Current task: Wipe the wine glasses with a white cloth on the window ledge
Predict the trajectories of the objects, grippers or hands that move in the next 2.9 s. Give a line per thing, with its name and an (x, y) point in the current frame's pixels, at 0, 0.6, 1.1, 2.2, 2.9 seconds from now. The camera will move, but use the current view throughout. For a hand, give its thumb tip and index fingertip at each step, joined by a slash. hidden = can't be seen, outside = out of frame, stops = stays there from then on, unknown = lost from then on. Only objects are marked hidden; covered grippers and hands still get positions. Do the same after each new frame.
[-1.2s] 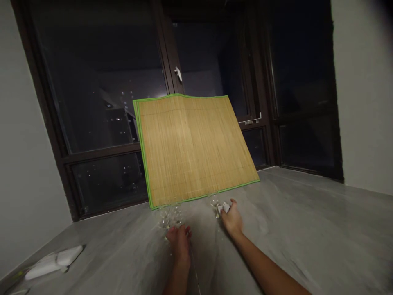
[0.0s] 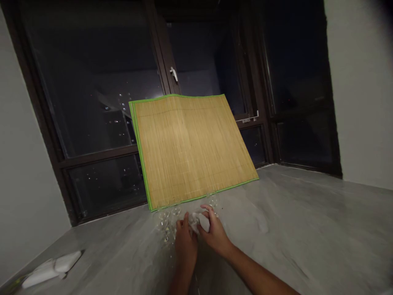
white cloth: (202, 222) (210, 213) (208, 216) (205, 219) (203, 221)
left hand: (191, 230)/(189, 214) (196, 225)/(190, 213) stops
right hand: (200, 225)/(201, 207) (208, 215)/(210, 201) (207, 214)/(213, 199) (205, 219)/(202, 207) (205, 225)/(201, 207)

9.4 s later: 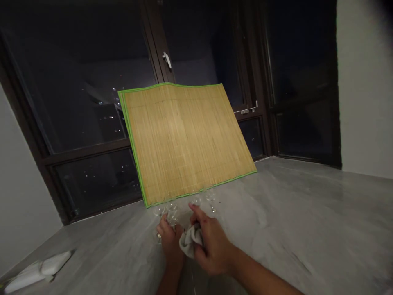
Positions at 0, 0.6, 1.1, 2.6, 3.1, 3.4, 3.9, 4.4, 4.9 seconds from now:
white cloth: (190, 240) (203, 211) (197, 215) (196, 209) (200, 205) (195, 219) (188, 249) (198, 229) (201, 222)
clear wine glass: (162, 225) (185, 219) (185, 221) (185, 218) (192, 217) (182, 226) (192, 231) (207, 215) (212, 208)
clear wine glass: (161, 213) (161, 213) (161, 213) (161, 213) (161, 213) (161, 213) (161, 213) (157, 220) (158, 219)
left hand: (175, 223)/(167, 214) (181, 230)/(182, 215) (181, 231)/(182, 214) (192, 217)/(187, 217) (205, 224)/(203, 224) unknown
right hand: (197, 248)/(191, 206) (206, 215)/(201, 195) (200, 216)/(197, 201) (199, 205)/(204, 188) (205, 204)/(212, 186) (202, 220)/(201, 202) (197, 253)/(186, 236) (209, 231)/(201, 212) (211, 225)/(204, 212)

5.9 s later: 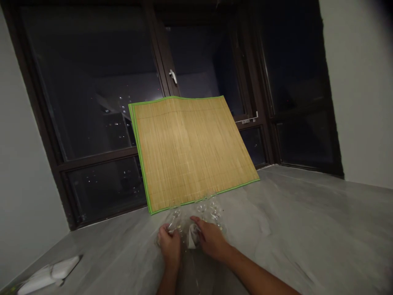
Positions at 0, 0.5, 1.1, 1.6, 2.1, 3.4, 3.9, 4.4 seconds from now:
white cloth: (193, 236) (195, 225) (194, 222) (200, 220) (196, 227) (196, 227) (203, 220) (201, 232)
clear wine glass: (174, 227) (183, 226) (183, 226) (186, 226) (188, 228) (189, 228) (191, 229) (192, 229)
right hand: (202, 234)/(192, 217) (204, 227)/(195, 211) (199, 231)/(195, 211) (203, 225)/(201, 205) (200, 229)/(198, 209) (195, 233)/(194, 215) (203, 223)/(204, 206) (200, 236)/(194, 220)

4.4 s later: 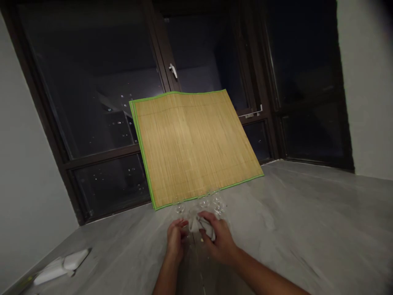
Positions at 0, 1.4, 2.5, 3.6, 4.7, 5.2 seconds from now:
white cloth: (204, 227) (202, 233) (201, 215) (201, 221) (237, 198) (237, 198)
clear wine glass: (195, 225) (207, 213) hidden hidden (208, 215) (208, 215)
clear wine glass: (181, 211) (182, 215) (189, 220) (194, 221) (195, 216) (195, 216)
left hand: (183, 227)/(180, 218) (186, 219)/(182, 216) (187, 228)/(186, 215) (195, 227)/(191, 215) (194, 221)/(187, 213) (194, 223)/(195, 225)
right hand: (203, 231)/(197, 216) (212, 238)/(201, 218) (208, 225)/(200, 207) (200, 228)/(198, 210) (237, 199)/(240, 193) (237, 200)/(241, 194)

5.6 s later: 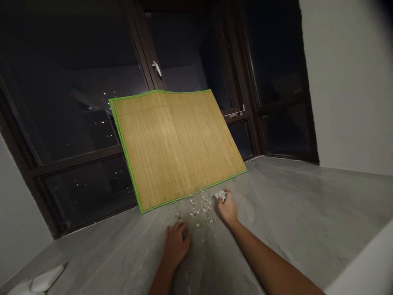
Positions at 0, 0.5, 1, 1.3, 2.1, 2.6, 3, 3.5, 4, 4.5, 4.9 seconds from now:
white cloth: (220, 196) (220, 196) (220, 196) (220, 197) (219, 196) (217, 200) (214, 208) (208, 217) (189, 230) (167, 247) (190, 222)
clear wine glass: (208, 210) (208, 210) (208, 210) (208, 210) (208, 210) (208, 210) (208, 210) (202, 216) (184, 229) (158, 247) (152, 247)
clear wine glass: (195, 214) (195, 214) (195, 214) (195, 214) (167, 232) (150, 231) (148, 232) (146, 234) stops
clear wine glass: (179, 217) (153, 223) (150, 221) stops
left hand: (187, 234)/(188, 225) (168, 234)/(160, 231) (182, 235)/(183, 231) (203, 242)/(202, 224) (175, 260)/(180, 244) (154, 257)/(156, 244) (151, 259)/(155, 246) (146, 252)/(148, 260) (156, 252)/(157, 251) (156, 254)/(156, 249) (156, 260)/(156, 267)
right hand: (221, 197)/(224, 191) (221, 198)/(223, 192) (220, 198)/(223, 192) (220, 198)/(222, 192) (220, 198)/(222, 192) (218, 201)/(219, 197) (215, 210)/(214, 205) (210, 219)/(207, 214) (191, 233)/(189, 226) (168, 251)/(166, 243) (196, 226)/(191, 220)

